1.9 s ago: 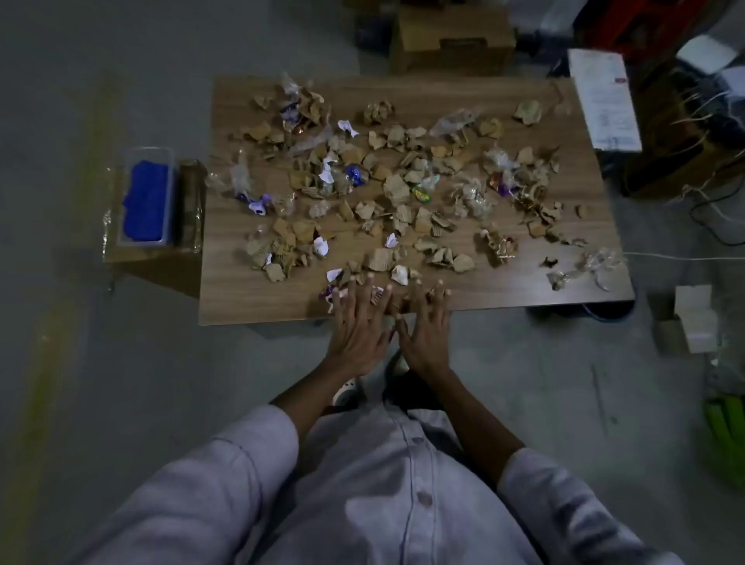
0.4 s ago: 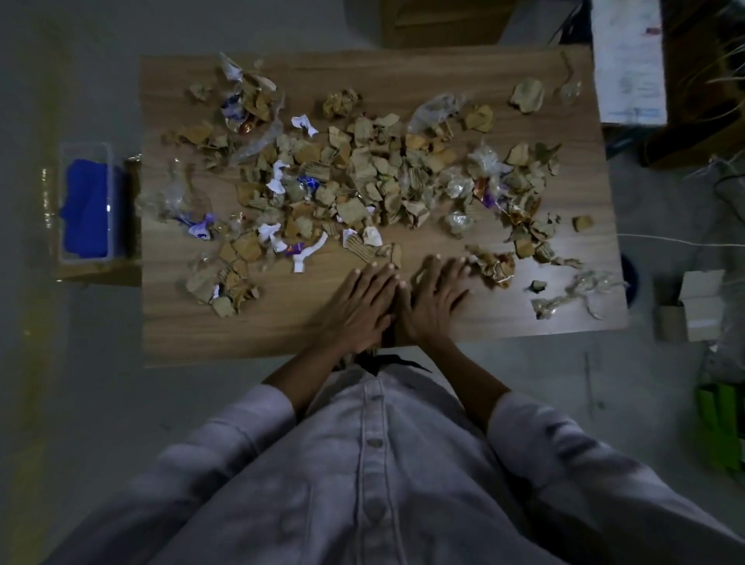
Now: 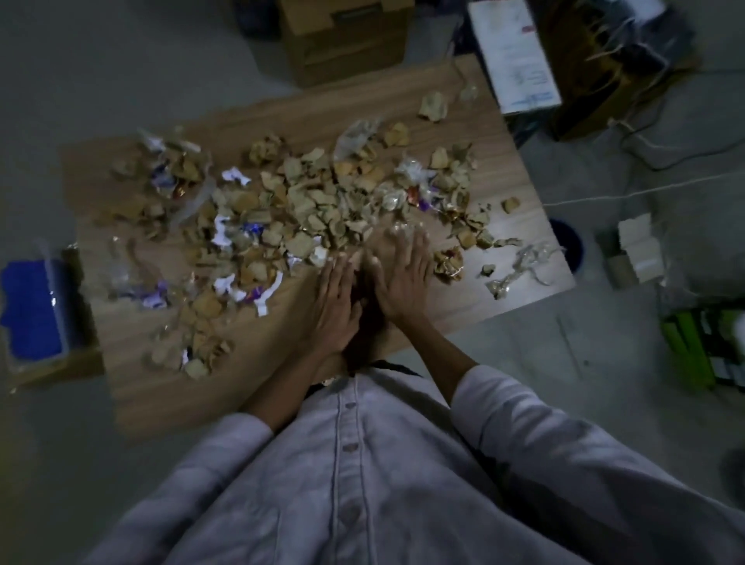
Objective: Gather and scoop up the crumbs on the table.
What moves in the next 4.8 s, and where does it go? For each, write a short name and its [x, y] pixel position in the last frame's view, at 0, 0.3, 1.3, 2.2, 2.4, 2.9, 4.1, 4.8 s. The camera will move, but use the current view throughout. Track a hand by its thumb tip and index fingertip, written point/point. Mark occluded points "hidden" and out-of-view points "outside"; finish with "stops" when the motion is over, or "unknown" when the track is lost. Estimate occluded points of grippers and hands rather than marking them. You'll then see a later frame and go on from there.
pile of cardboard scraps and wrappers: [320, 215] [313, 217] [350, 191] [353, 180] [343, 185] [345, 179] [320, 184] [320, 186]
left hand: [357, 301]/[348, 263] [406, 306]/[402, 271] [421, 256]/[414, 230] [421, 236]/[413, 204] [425, 220]/[415, 182] [426, 211]/[411, 178] [398, 154]/[383, 134] [389, 155]/[386, 154]
right hand: [378, 259]/[405, 231] [469, 273]/[506, 259] [466, 215]/[468, 198] [460, 169]/[459, 155] [464, 150]/[478, 134] [445, 144]/[438, 144] [421, 164]/[411, 159] [406, 124]/[396, 127]

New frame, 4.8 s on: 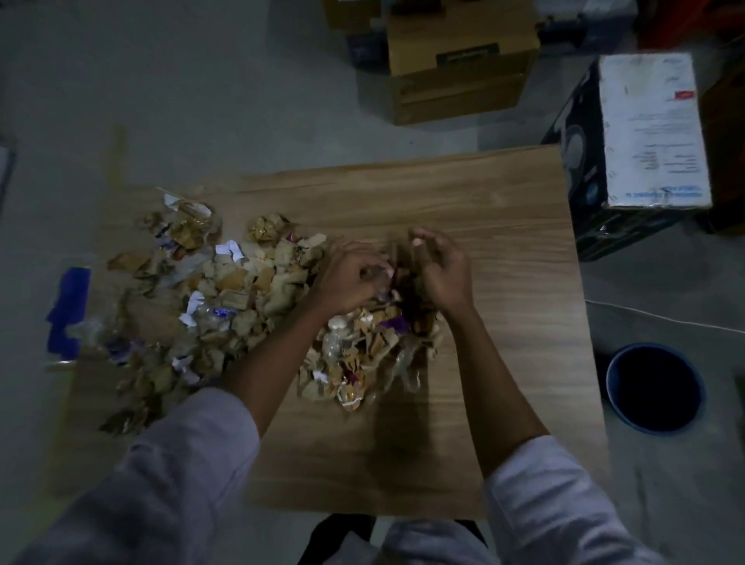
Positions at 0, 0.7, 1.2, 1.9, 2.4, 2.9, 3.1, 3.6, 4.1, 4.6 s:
pile of cardboard scraps and wrappers: [274, 309] [264, 319] [266, 329] [251, 347] [245, 333] [242, 341] [256, 349] [272, 360] [255, 362] [275, 354]
left hand: [388, 273]/[391, 267] [257, 245]/[257, 220] [267, 283]/[261, 242] [243, 345]/[243, 323] [174, 309]/[165, 297] [173, 315]/[171, 294] [214, 338]/[212, 305] [195, 374]/[198, 342] [163, 403]/[117, 383] [219, 384]/[210, 368]
right hand: [416, 243]/[412, 236] [282, 256]/[297, 234] [278, 287]/[283, 255] [270, 341]/[276, 315] [190, 326]/[189, 275] [191, 316]/[193, 302] [231, 329]/[240, 305] [204, 364]/[228, 321] [177, 416]/[185, 369] [198, 396]/[207, 361]

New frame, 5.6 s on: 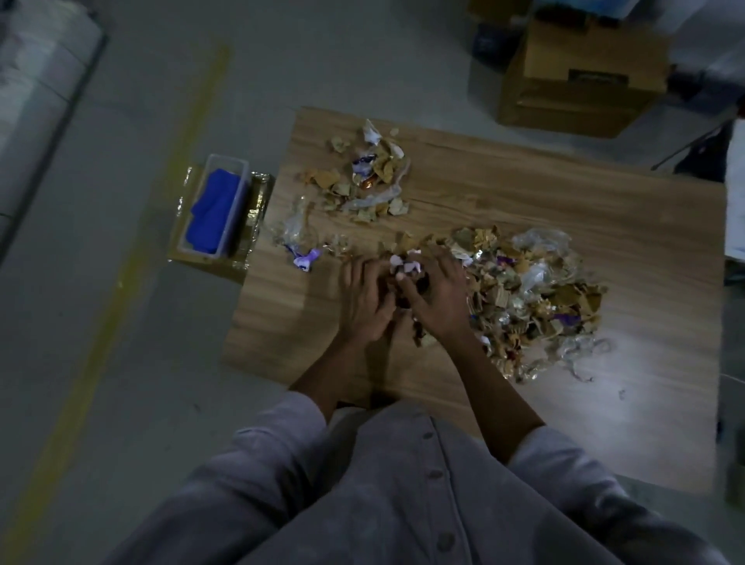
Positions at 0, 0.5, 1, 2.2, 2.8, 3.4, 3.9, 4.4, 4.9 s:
pile of cardboard scraps and wrappers: [489, 291] [451, 267] [450, 254] [492, 298] [477, 298] [458, 269] [444, 277] [477, 295] [502, 312]
left hand: [391, 286]/[386, 265] [327, 207]/[294, 187] [331, 180]/[320, 168] [437, 288]/[426, 268] [377, 296]/[369, 264] [343, 154]/[324, 125] [350, 199]/[348, 197] [370, 301]/[364, 290] [463, 297]/[455, 286]
right hand: [404, 274]/[414, 258] [351, 207]/[376, 173] [335, 204]/[341, 167] [421, 301]/[431, 269] [410, 289]/[409, 263] [376, 167]/[379, 143] [381, 185]/[392, 172] [408, 243]/[404, 234] [507, 279]/[493, 281]

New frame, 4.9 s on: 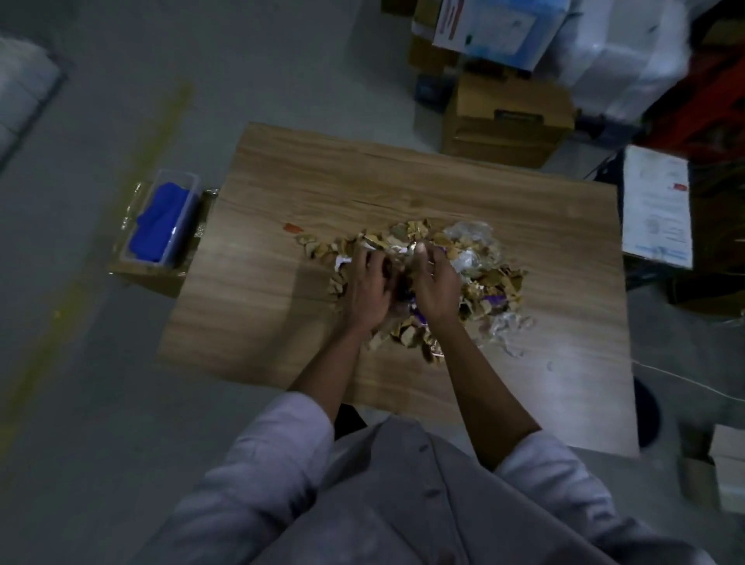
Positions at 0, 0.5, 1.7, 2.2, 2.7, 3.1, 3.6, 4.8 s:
pile of cardboard scraps and wrappers: [425, 282] [422, 288] [427, 283] [428, 283] [424, 276] [422, 274] [411, 259] [420, 275]
left hand: [391, 273]/[385, 265] [397, 305]/[364, 270] [421, 364]/[414, 335] [449, 378]/[453, 343] [430, 338]/[443, 328] [324, 284]/[325, 272] [287, 234]/[279, 230] [452, 249]/[442, 234]
right hand: [422, 246]/[414, 253] [470, 286]/[447, 267] [488, 369]/[505, 358] [492, 347]/[517, 335] [447, 318]/[478, 296] [343, 285]/[351, 252] [295, 250]/[289, 233] [465, 240]/[469, 229]

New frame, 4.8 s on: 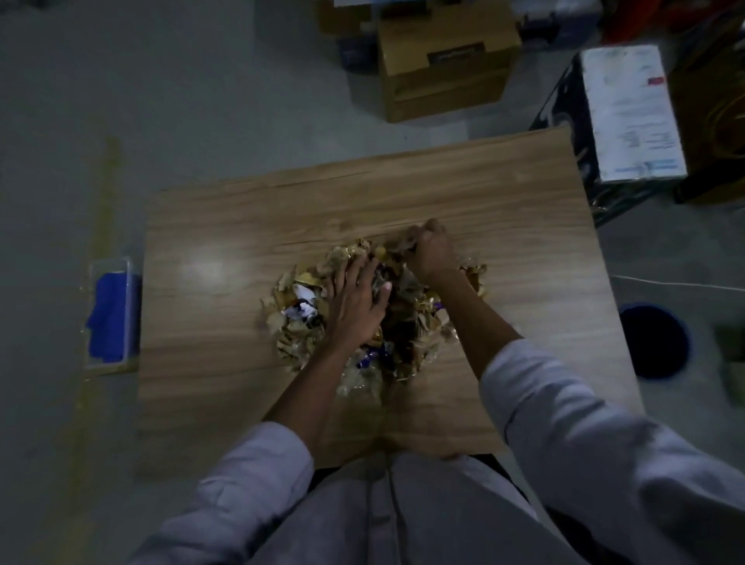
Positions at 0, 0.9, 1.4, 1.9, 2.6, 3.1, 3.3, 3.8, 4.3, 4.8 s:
pile of cardboard scraps and wrappers: [367, 312] [365, 316] [354, 317] [350, 324] [351, 319] [353, 320] [351, 314] stops
left hand: [386, 282]/[375, 261] [402, 308]/[393, 283] [400, 329]/[407, 301] [378, 308]/[376, 301] [372, 331]/[356, 302] [302, 349]/[281, 331] [324, 342]/[307, 321] [308, 342]/[297, 311] [332, 333]/[329, 298] [336, 319]/[350, 308]
right hand: [406, 254]/[409, 238] [441, 312]/[441, 283] [418, 334]/[432, 281] [395, 330]/[398, 297] [354, 373]/[363, 316] [420, 368]/[443, 330] [381, 350]/[405, 312] [344, 347]/[368, 304] [352, 327]/[379, 296] [321, 322]/[338, 306]

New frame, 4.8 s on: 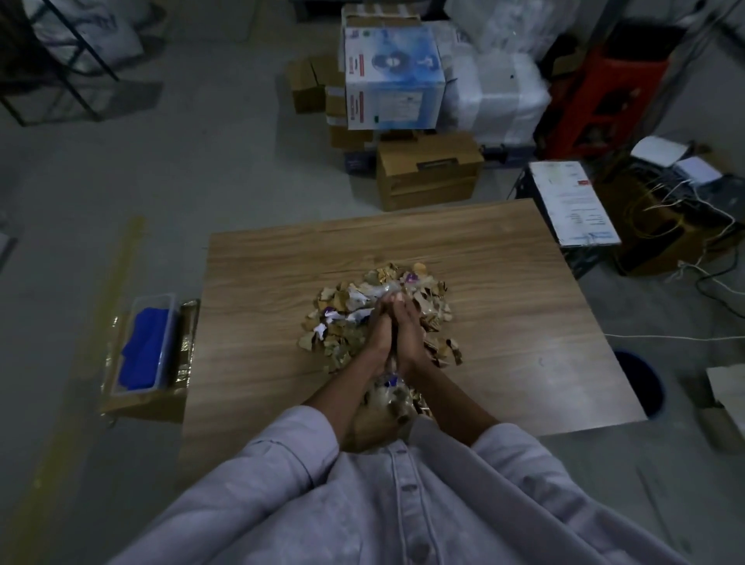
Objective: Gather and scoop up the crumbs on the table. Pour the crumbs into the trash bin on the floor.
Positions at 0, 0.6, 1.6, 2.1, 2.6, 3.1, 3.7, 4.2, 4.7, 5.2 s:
handful of cardboard scraps and wrappers: hidden [388, 292] [397, 294] [387, 301] [417, 305] [541, 317] [671, 360] [633, 386] [613, 385] [613, 385]
left hand: [394, 303]/[399, 303] [391, 272]/[362, 272] [396, 287]/[369, 273] [377, 297]/[383, 291] [412, 302]/[403, 288] [577, 295]/[571, 287] [743, 332]/[744, 329] [679, 360]/[673, 363] [673, 342]/[654, 355] [584, 304]/[587, 312]
right hand: [389, 296]/[391, 299] [403, 282]/[399, 277] [416, 250]/[387, 255] [395, 282]/[378, 275] [430, 295]/[418, 278] [607, 308]/[586, 288] outside [689, 373]/[684, 368] [693, 374]/[672, 371] [601, 291]/[586, 294]

